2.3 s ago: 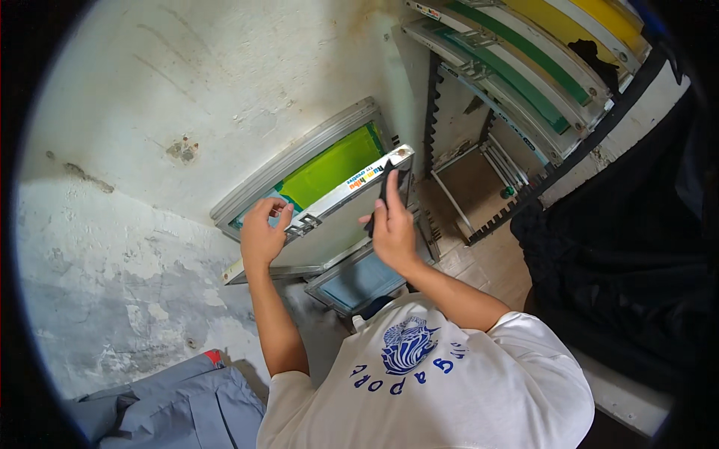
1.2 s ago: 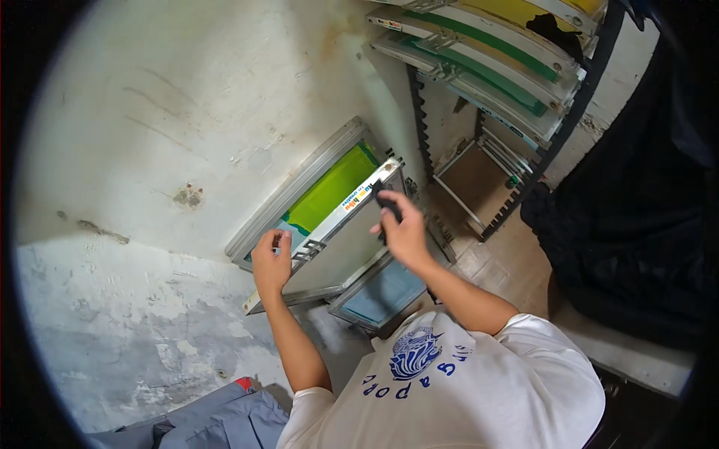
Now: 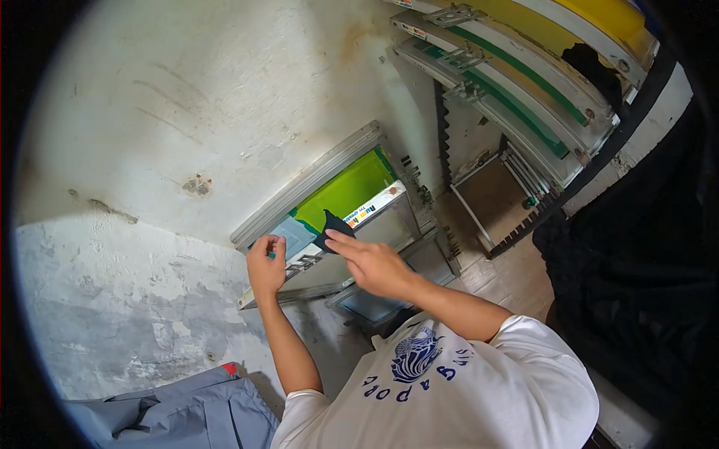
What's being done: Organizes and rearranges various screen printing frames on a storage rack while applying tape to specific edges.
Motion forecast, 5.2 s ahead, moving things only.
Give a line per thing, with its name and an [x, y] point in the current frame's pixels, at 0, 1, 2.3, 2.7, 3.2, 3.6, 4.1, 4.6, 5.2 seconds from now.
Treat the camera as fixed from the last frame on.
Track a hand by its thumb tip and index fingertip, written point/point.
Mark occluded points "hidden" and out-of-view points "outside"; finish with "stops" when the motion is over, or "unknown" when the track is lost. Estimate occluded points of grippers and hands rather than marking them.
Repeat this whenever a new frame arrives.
small black cloth: [334, 228] [339, 213] [265, 256] [281, 283] [300, 285] [303, 279] [303, 276] [295, 261] [276, 259]
aluminium screen printing frame with white mesh: [344, 258] [323, 260] [287, 296] [288, 309] [308, 321] [332, 312] [324, 307] [299, 296] [292, 286]
left hand: [283, 239]/[279, 243] [277, 241]/[274, 244] [261, 270]/[259, 263] [271, 289]/[270, 278] [291, 291]/[291, 287] [286, 276]/[286, 280] [291, 281]/[290, 281] [280, 277]/[290, 268] [266, 279]/[271, 265]
right hand: [355, 263]/[332, 244] [357, 224]/[341, 211] [280, 262]/[261, 247] [290, 283]/[285, 278] [297, 284]/[303, 275] [311, 284]/[312, 272] [303, 276]/[306, 267] [284, 250]/[293, 245] [266, 230]/[287, 230]

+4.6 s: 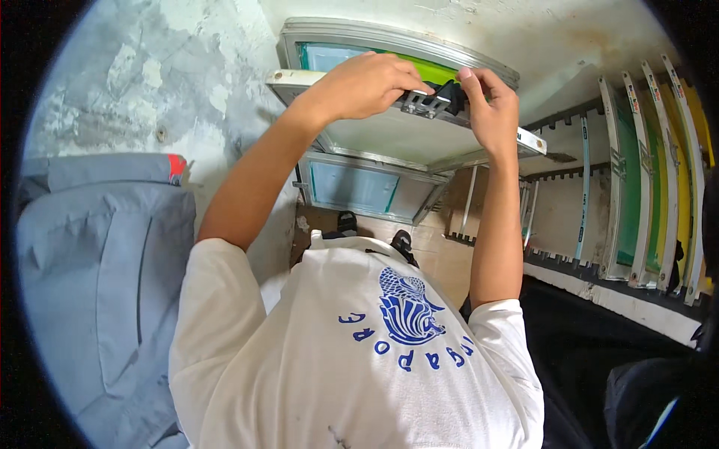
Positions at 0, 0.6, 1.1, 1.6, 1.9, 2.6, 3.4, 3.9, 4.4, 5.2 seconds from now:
small black cloth: [449, 94] [445, 70] [439, 74] [421, 107] [453, 116] [322, 96] [312, 67] [439, 47] [323, 47] [420, 61]
aluminium screen printing frame with white mesh: [399, 135] [445, 119] [466, 141] [504, 191] [501, 205] [509, 181] [390, 133] [443, 103] [434, 98] [480, 125]
left hand: [398, 91]/[428, 94] [406, 76]/[427, 69] [403, 83]/[428, 71] [407, 136]/[412, 95] [432, 149]/[450, 107] [294, 121]/[314, 79] [287, 95]/[305, 61] [401, 70]/[438, 40] [297, 64]/[323, 32] [392, 84]/[418, 43]
right hand: [457, 72]/[457, 77] [498, 39]/[491, 62] [513, 55]/[496, 78] [536, 102]/[515, 119] [534, 113]/[512, 128] [540, 102]/[520, 115] [478, 56]/[462, 65] [489, 25]/[480, 39] [493, 19]/[487, 42] [519, 41]/[504, 59]

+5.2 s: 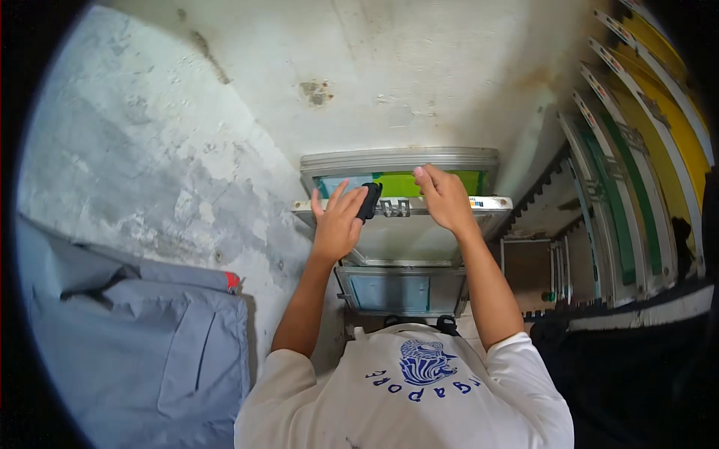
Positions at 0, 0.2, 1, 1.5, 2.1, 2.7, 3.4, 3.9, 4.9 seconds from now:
small black cloth: [368, 200] [332, 198] [307, 216] [377, 207] [364, 201] [348, 199] [347, 195] [294, 199] [350, 185]
aluminium screen printing frame with white mesh: [402, 238] [419, 239] [440, 262] [407, 245] [376, 234] [376, 233] [379, 229] [391, 230] [443, 231]
left hand: [354, 219]/[364, 189] [317, 217]/[324, 189] [303, 235]/[298, 211] [369, 221]/[380, 193] [363, 211]/[366, 189] [343, 202]/[345, 181] [336, 201]/[345, 179] [293, 208]/[298, 198] [351, 207]/[351, 179]
right hand: [416, 169]/[420, 181] [424, 172]/[428, 185] [440, 197]/[446, 212] [418, 171]/[423, 186] [410, 155]/[411, 168] [402, 149]/[410, 165] [393, 159]/[406, 169] [399, 164]/[409, 173] [426, 174]/[432, 185]

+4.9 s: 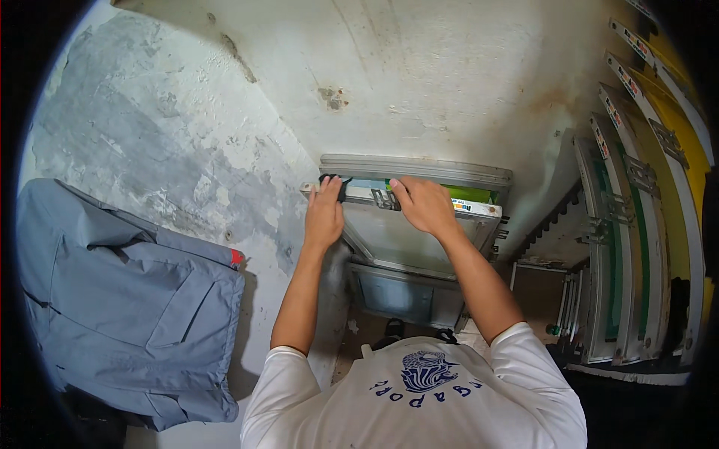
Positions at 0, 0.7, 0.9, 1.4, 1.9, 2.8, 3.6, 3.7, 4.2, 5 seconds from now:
small black cloth: [336, 185] [358, 198] [373, 194] [364, 192] [373, 198] [374, 225] [443, 245] [455, 246] [465, 238] [474, 213]
aluminium screen printing frame with white mesh: [407, 238] [412, 245] [413, 245] [384, 243] [358, 243] [342, 253] [395, 270] [394, 268] [397, 254] [386, 220]
left hand: [335, 204]/[338, 180] [355, 189]/[362, 183] [377, 190]/[383, 185] [371, 196]/[371, 182] [351, 199]/[351, 186] [342, 205]/[344, 199] [371, 218]/[370, 209] [369, 220]/[367, 210] [377, 206]/[371, 201] [376, 184]/[371, 179]
right hand: [395, 183]/[405, 193] [404, 185]/[411, 197] [403, 183]/[410, 191] [369, 193]/[379, 196] [384, 207]/[385, 203] [381, 232]/[378, 219] [449, 255]/[451, 239] [458, 256]/[462, 239] [472, 242]/[474, 229] [477, 221]/[476, 210]

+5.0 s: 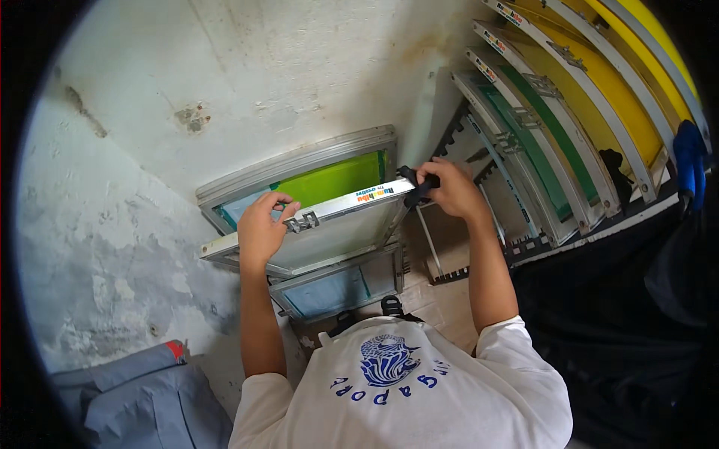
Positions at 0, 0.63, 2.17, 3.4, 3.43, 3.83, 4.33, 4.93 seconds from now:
small black cloth: [417, 186] [391, 187] [446, 194] [334, 216] [328, 218] [281, 260] [321, 230] [350, 221]
aluminium screen printing frame with white mesh: [328, 239] [315, 239] [366, 247] [325, 282] [325, 283] [290, 300] [292, 279] [314, 272]
left hand: [297, 204]/[287, 202] [285, 197]/[280, 197] [308, 219]/[310, 215] [298, 235]/[295, 232] [299, 235]/[297, 231] [269, 255]/[260, 250] [261, 235]/[256, 239] [267, 227]/[258, 231]
right hand: [423, 192]/[419, 182] [400, 193]/[393, 183] [458, 202]/[457, 194] [327, 228]/[323, 210] [327, 222]/[323, 204] [291, 259]/[276, 250] [336, 233]/[310, 219] [366, 233]/[341, 214]

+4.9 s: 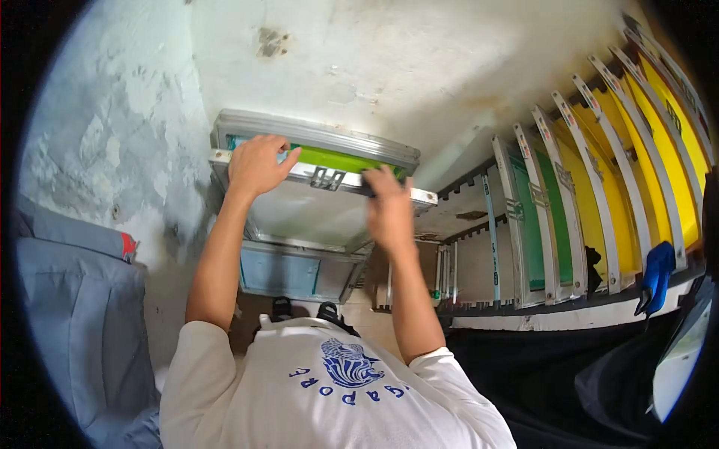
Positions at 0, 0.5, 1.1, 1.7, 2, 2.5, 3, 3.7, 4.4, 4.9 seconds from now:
small black cloth: [372, 183] [440, 204] [420, 236] [362, 213] [340, 213] [381, 205] [407, 209] [405, 187] [425, 225] [360, 221]
aluminium screen printing frame with white mesh: [315, 214] [345, 221] [345, 235] [318, 218] [302, 223] [301, 209] [297, 206] [296, 201] [331, 222] [324, 256]
left hand: [297, 151]/[282, 152] [302, 155]/[288, 156] [304, 169]/[291, 170] [292, 156]/[282, 157] [283, 164]/[275, 165] [282, 149]/[272, 152] [279, 150]/[269, 154] [284, 156]/[274, 156] [304, 173]/[286, 169] [297, 202]/[279, 202]
right hand: [379, 200]/[368, 173] [438, 218]/[442, 193] [420, 237]/[424, 228] [360, 216]/[369, 209] [339, 217]/[345, 206] [379, 205]/[387, 200] [405, 204]/[414, 203] [401, 187]/[414, 179] [421, 227]/[433, 220] [369, 224]/[368, 206]

